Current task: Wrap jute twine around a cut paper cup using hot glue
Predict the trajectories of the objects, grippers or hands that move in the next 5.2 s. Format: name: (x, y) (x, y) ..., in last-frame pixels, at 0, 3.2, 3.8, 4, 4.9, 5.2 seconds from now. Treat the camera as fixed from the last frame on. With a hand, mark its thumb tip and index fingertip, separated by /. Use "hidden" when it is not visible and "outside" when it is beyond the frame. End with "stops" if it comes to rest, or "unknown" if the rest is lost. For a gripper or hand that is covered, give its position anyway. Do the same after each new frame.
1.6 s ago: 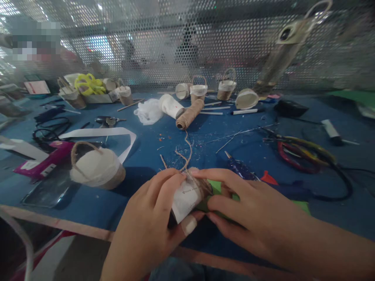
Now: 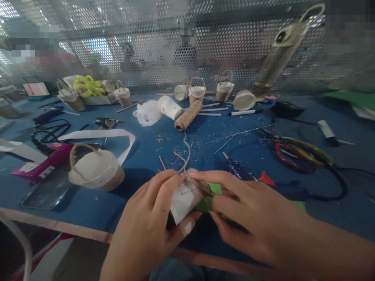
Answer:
strand of jute twine: (187, 162) (188, 159) (189, 161) (188, 156) (203, 148) (214, 160)
right hand: (216, 213)/(206, 212) (203, 256)/(169, 219) (215, 189)/(194, 181) (211, 179)/(186, 175) (221, 176)/(217, 182) (253, 208)/(242, 219)

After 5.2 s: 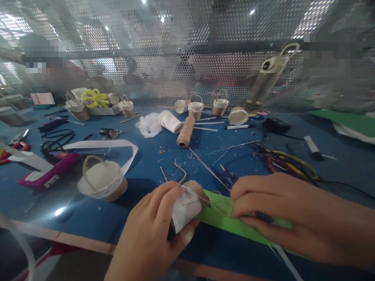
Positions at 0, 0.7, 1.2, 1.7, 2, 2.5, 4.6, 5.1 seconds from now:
blue hot glue gun: (251, 203) (251, 203) (254, 197) (283, 179) (271, 222) (269, 227) (268, 239) (268, 241)
strand of jute twine: (213, 174) (182, 167) stops
right hand: (247, 218)/(238, 228) (282, 216)/(253, 187) (271, 204)/(253, 188) (264, 185)/(263, 180) (251, 209)/(260, 212) (248, 211)/(256, 214) (259, 209)/(264, 225) (259, 214)/(265, 226)

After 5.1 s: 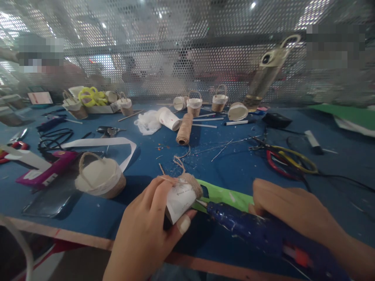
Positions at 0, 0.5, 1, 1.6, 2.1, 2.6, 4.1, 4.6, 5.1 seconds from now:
blue hot glue gun: (265, 233) (257, 197) (231, 195) (216, 178) stops
strand of jute twine: (180, 163) (180, 163) (180, 163) (190, 167) (195, 168) (193, 170) (195, 169) stops
left hand: (187, 206)/(178, 187) (188, 207)/(178, 186) (190, 211)/(183, 188) (190, 212)/(183, 186) (189, 211)/(183, 186) (189, 214)/(182, 186) (191, 212)/(184, 185) (190, 213)/(183, 186) (190, 215)/(184, 187)
right hand: (257, 208)/(263, 219) (254, 187)/(246, 188) (241, 191)/(227, 188) (199, 185)/(204, 190) (204, 199)/(209, 208) (205, 204)/(207, 217) (207, 206)/(208, 220) (208, 207)/(205, 220) (213, 217)/(198, 214)

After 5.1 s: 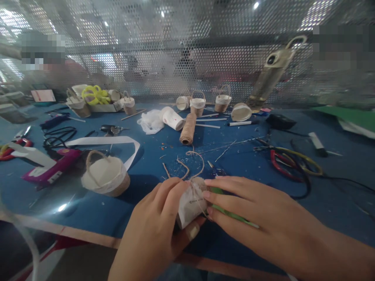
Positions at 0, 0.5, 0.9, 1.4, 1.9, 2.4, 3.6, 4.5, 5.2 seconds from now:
right hand: (221, 218)/(205, 214) (219, 241)/(207, 220) (215, 248)/(207, 220) (223, 246)/(212, 214) (226, 221)/(208, 200) unknown

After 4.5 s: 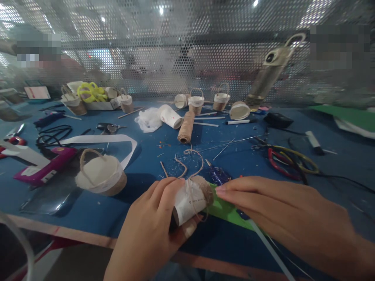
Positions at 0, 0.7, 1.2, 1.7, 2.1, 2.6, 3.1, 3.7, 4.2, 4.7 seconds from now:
cut paper cup partly wrapped in twine: (192, 200) (189, 198) (188, 198) (189, 198) (189, 198) (186, 197) stops
blue hot glue gun: (229, 184) (229, 184) (229, 184) (229, 184) (243, 192) (284, 198) (305, 228) (285, 240) (282, 234) hidden
left hand: (191, 209)/(186, 183) (191, 207)/(184, 184) (191, 206)/(183, 184) (192, 207)/(182, 184) (194, 207)/(183, 181) (187, 204)/(177, 177) (192, 205)/(174, 173) (195, 207)/(176, 178) (197, 209)/(179, 175) (195, 208)/(179, 175)
right hand: (233, 198)/(210, 199) (247, 189)/(222, 186) (255, 182)/(242, 187) (256, 202)/(244, 190) (260, 195)/(236, 181) (249, 190)/(252, 190) (258, 211)/(267, 214) (254, 201)/(260, 217) (255, 200)/(265, 218) unknown

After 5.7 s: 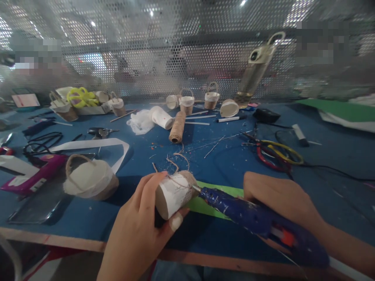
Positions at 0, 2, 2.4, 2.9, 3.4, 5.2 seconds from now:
blue hot glue gun: hidden (255, 230) (255, 225) (253, 226) (256, 228) (253, 217)

